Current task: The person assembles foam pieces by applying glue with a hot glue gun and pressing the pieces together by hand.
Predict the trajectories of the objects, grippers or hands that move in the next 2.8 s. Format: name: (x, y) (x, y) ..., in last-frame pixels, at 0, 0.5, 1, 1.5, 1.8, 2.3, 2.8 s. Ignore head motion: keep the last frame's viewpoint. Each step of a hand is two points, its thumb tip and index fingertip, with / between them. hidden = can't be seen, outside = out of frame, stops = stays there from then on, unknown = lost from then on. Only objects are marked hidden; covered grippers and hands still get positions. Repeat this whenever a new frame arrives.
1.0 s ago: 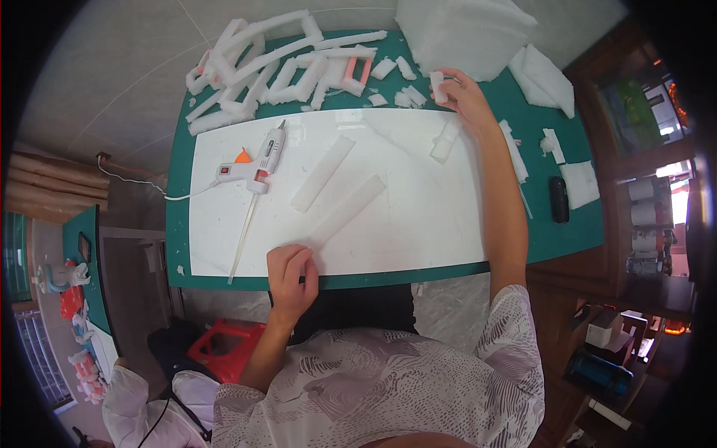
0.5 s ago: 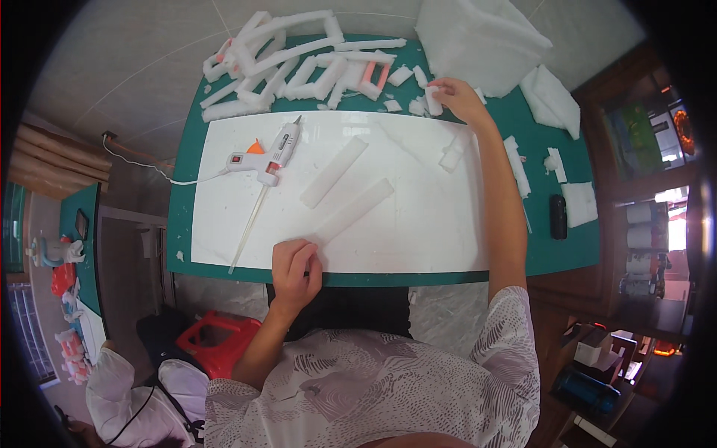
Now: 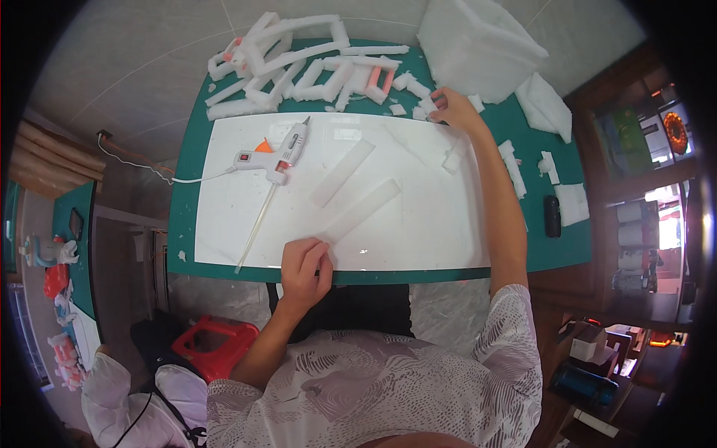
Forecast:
short white foam block: (430, 105) (404, 131) (372, 185) (370, 189) (362, 189) (360, 191) (367, 196)
left hand: (322, 255)/(324, 245) (326, 239)/(321, 214) (362, 205)/(363, 175) (363, 207)/(360, 169) (360, 210)/(358, 170) (350, 204)/(354, 180) (356, 205)/(361, 188)
right hand: (430, 116)/(430, 98) (418, 143)/(415, 121) (388, 199)/(381, 173) (391, 202)/(378, 175) (383, 203)/(371, 175) (376, 201)/(375, 183) (378, 204)/(381, 184)

